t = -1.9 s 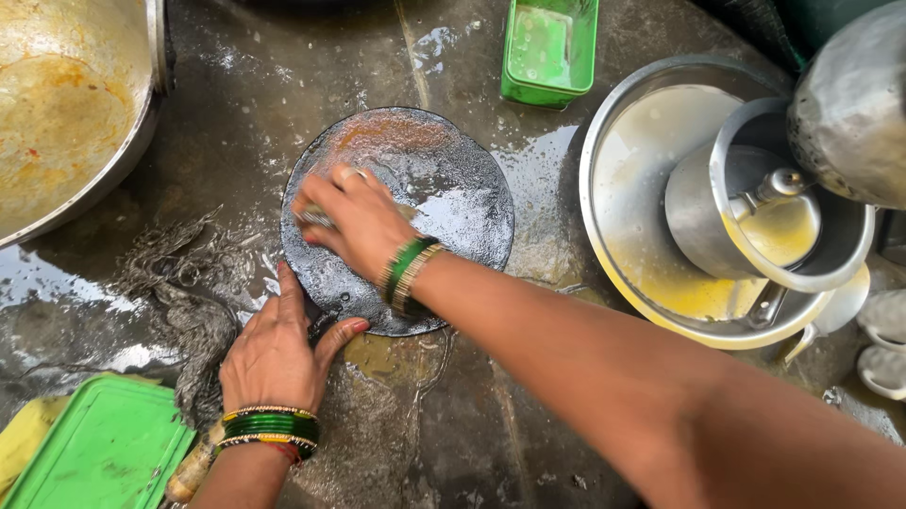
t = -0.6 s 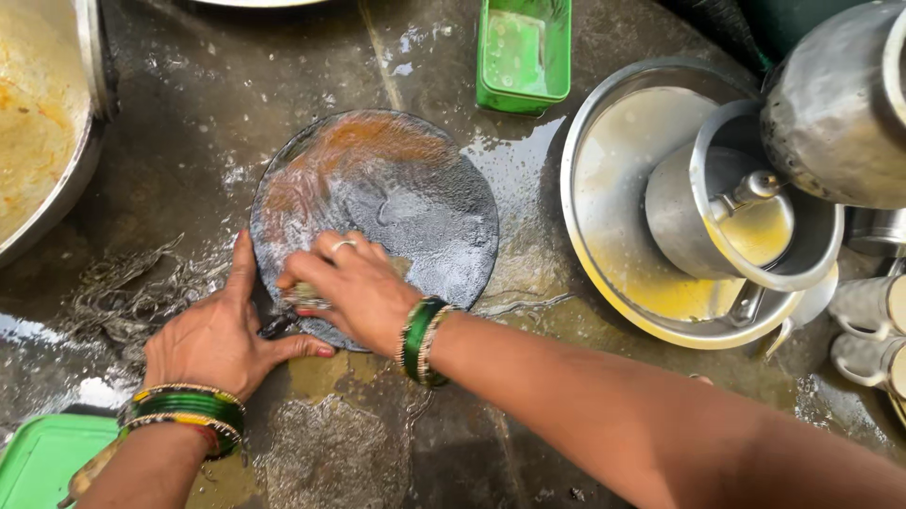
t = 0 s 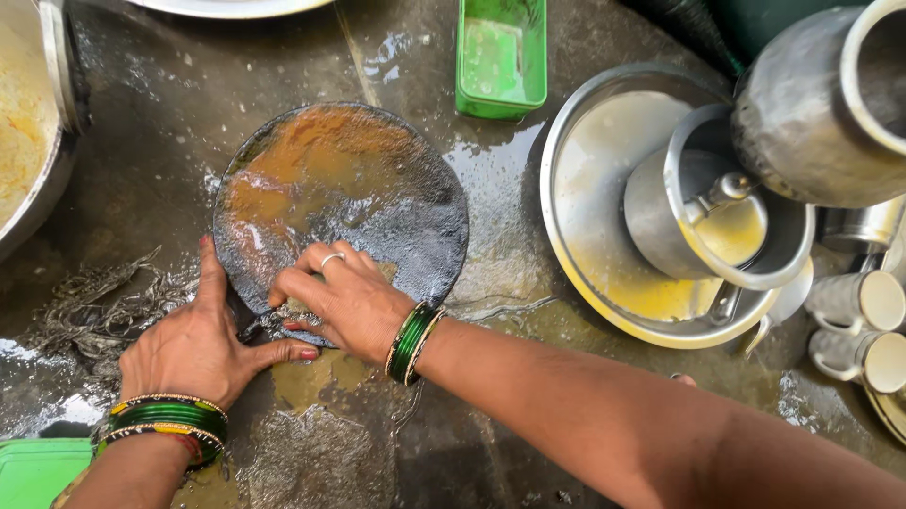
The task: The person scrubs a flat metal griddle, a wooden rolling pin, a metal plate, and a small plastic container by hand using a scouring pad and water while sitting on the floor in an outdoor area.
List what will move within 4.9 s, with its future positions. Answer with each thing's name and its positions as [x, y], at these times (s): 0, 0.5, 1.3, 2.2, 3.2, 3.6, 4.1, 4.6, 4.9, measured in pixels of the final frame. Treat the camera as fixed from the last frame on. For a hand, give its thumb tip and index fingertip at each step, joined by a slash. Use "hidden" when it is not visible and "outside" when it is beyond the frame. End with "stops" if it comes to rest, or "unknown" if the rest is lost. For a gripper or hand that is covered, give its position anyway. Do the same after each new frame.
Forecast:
round dark metal griddle with wooden handle: [341, 223] [342, 225] [356, 246] [358, 249] [355, 245] [350, 236] [353, 241] [348, 234] [350, 232]
small scouring pad: [297, 307] [317, 314] [304, 306] [347, 365] [295, 319] [285, 172] [322, 142] [367, 163] [254, 288]
left hand: [313, 355]/[191, 236] [311, 352]/[189, 227] [281, 360]/[221, 224] [272, 355]/[223, 216] [297, 357]/[215, 232] [305, 357]/[199, 225] [297, 351]/[203, 226] stops
right hand: [301, 330]/[276, 298] [320, 333]/[303, 307] [296, 330]/[292, 295] [338, 384]/[325, 352] [307, 325]/[286, 284] [285, 173]/[277, 149] [325, 147]/[316, 124] [365, 174]/[369, 142] [265, 282]/[254, 255]

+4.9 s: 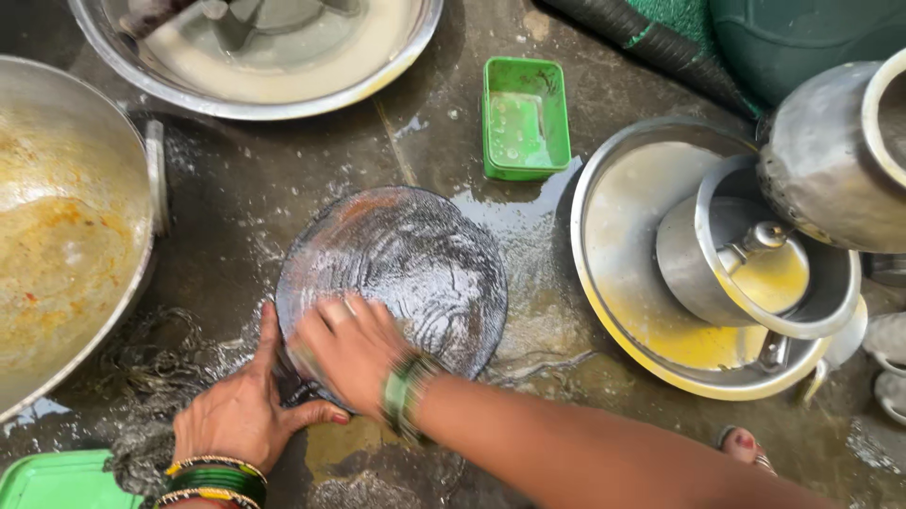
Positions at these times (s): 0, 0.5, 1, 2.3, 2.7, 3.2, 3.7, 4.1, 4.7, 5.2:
small scouring pad: [307, 359] [332, 248] [379, 216] [348, 231] [429, 264] [377, 369] [313, 340] [403, 204] [414, 205] [409, 353]
right hand: [317, 353]/[307, 328] [334, 253]/[317, 235] [372, 214]/[359, 194] [341, 240]/[332, 216] [441, 268]/[432, 249] [390, 378]/[362, 357] [328, 339]/[317, 318] [408, 202]/[385, 178] [416, 206]/[411, 180] [431, 355]/[392, 343]

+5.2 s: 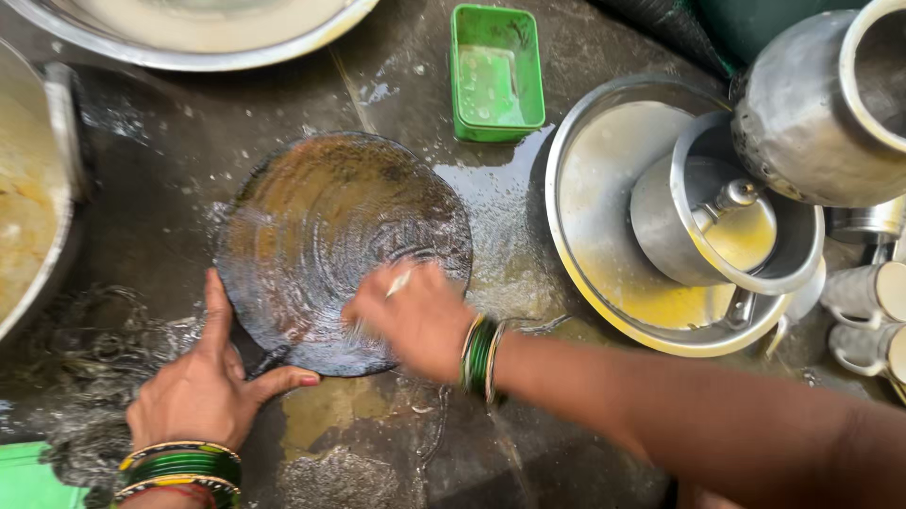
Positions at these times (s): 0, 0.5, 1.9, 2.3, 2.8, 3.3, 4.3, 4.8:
round dark metal griddle with wooden handle: [343, 254] [342, 265] [345, 254] [350, 263] [310, 283] [273, 280] [327, 297] [361, 335]
small scouring pad: [368, 322] [269, 331] [372, 310] [392, 307] [424, 297] [405, 265] [375, 318] [487, 211]
left hand: [316, 382]/[201, 274] [310, 388]/[202, 279] [310, 378]/[195, 272] [369, 384]/[247, 351] [358, 360]/[359, 427] [318, 371]/[195, 399] [403, 434]/[239, 350] [390, 437]/outside
right hand: [393, 323]/[349, 312] [278, 332]/[261, 305] [398, 306]/[352, 296] [392, 320]/[378, 292] [418, 301]/[416, 275] [405, 268]/[393, 248] [376, 334]/[360, 302] [427, 227]/[444, 191]

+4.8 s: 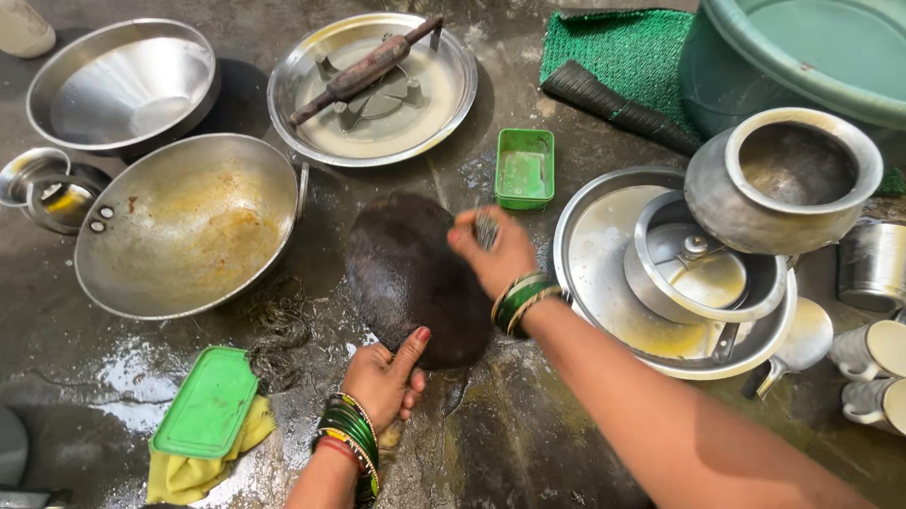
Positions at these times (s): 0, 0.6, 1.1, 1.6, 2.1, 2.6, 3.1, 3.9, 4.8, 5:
round dark metal griddle with wooden handle: [420, 281] [414, 308] [415, 288] [416, 293] [415, 294] [415, 294] [417, 292] stops
small scouring pad: [484, 230] [496, 308] [403, 282] hidden hidden hidden hidden [422, 246] hidden hidden
left hand: [428, 331]/[410, 380] [443, 363]/[453, 388] [388, 291]/[360, 273] [398, 289]/[380, 268] [409, 282]/[391, 256] [414, 278]/[393, 254] [414, 278]/[394, 254] [410, 274]/[396, 252] [402, 269]/[386, 248] [403, 273]/[385, 250]
right hand: [453, 234]/[465, 221] [483, 319]/[495, 290] [399, 292]/[400, 265] [427, 311]/[414, 282] [438, 307]/[431, 276] [437, 301]/[432, 268] [439, 304]/[433, 270] [421, 252]/[422, 227] [437, 325]/[426, 290] [425, 264]/[421, 239]

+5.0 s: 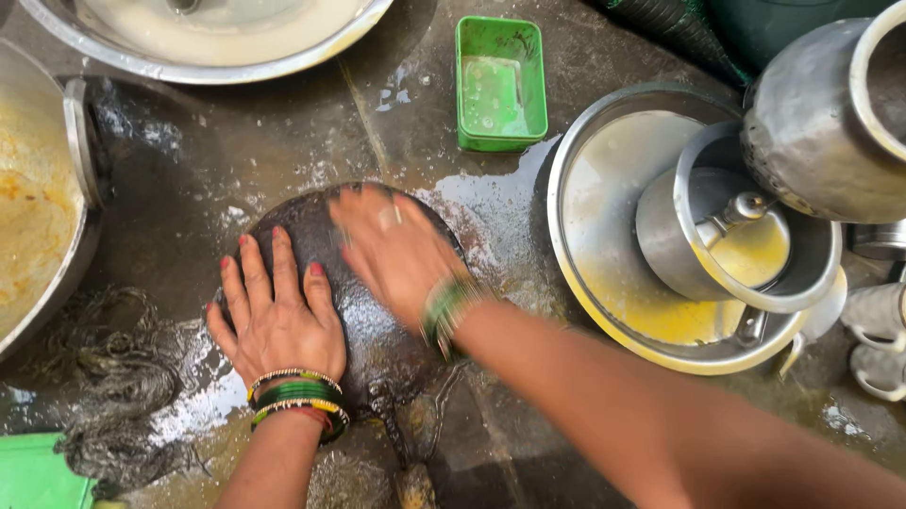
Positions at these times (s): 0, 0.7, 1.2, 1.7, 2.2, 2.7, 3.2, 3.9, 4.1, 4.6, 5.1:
small scouring pad: hidden [372, 211] [343, 215] [311, 221] hidden hidden hidden [328, 212] [320, 227] [298, 268] [272, 257]
left hand: [313, 270]/[275, 230] [323, 274]/[271, 236] [311, 274]/[273, 235] [304, 273]/[277, 236] [302, 275]/[275, 238] [316, 270]/[274, 232] [322, 270]/[283, 230] [321, 269]/[239, 263] [309, 268]/[246, 259] [269, 306]/[237, 335] [249, 312]/[245, 328]
right hand: [351, 254]/[339, 211] [366, 220]/[369, 181] [329, 218]/[327, 178] [307, 233]/[304, 190] [330, 247]/[318, 206] [361, 283]/[340, 241] [382, 297]/[365, 248] [329, 226]/[323, 181] [364, 339]/[338, 289] [295, 282]/[282, 236] [269, 276]/[253, 228]

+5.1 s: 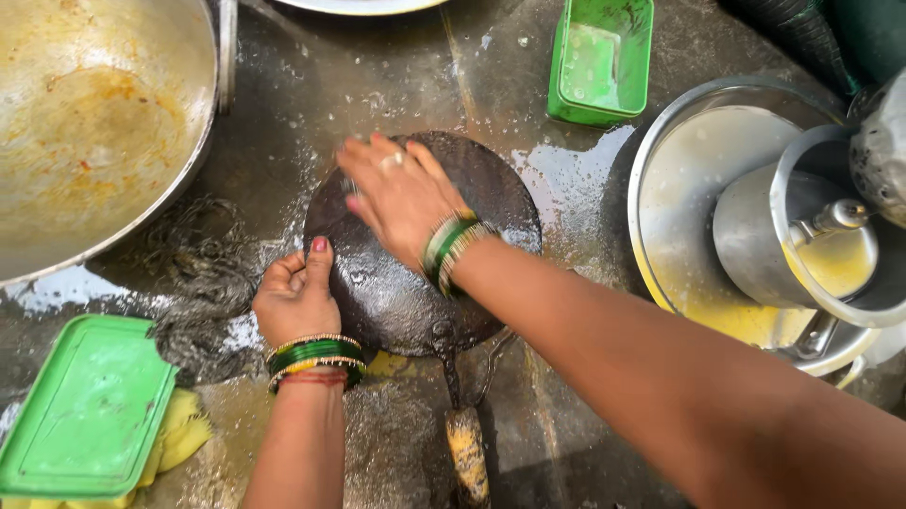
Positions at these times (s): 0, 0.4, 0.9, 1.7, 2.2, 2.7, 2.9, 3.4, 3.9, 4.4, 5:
small scouring pad: [357, 189] hidden hidden hidden hidden hidden [334, 274] [380, 249] [422, 226] [463, 204] [442, 221]
left hand: [322, 241]/[314, 258] [314, 250]/[319, 257] [256, 255]/[305, 274] [226, 247]/[310, 254] [224, 245]/[308, 259] [306, 238]/[318, 260] [301, 239]/[312, 260] [295, 238]/[300, 255] [301, 242]/[302, 259] stops
right hand: [353, 207]/[343, 158] [330, 224]/[315, 173] [324, 263]/[301, 208] [361, 340]/[329, 287] [370, 331]/[325, 280] [360, 315]/[333, 256] [350, 298]/[325, 242] [383, 293]/[365, 244] [429, 281]/[417, 219] [453, 216]/[445, 170] [437, 242]/[430, 194]

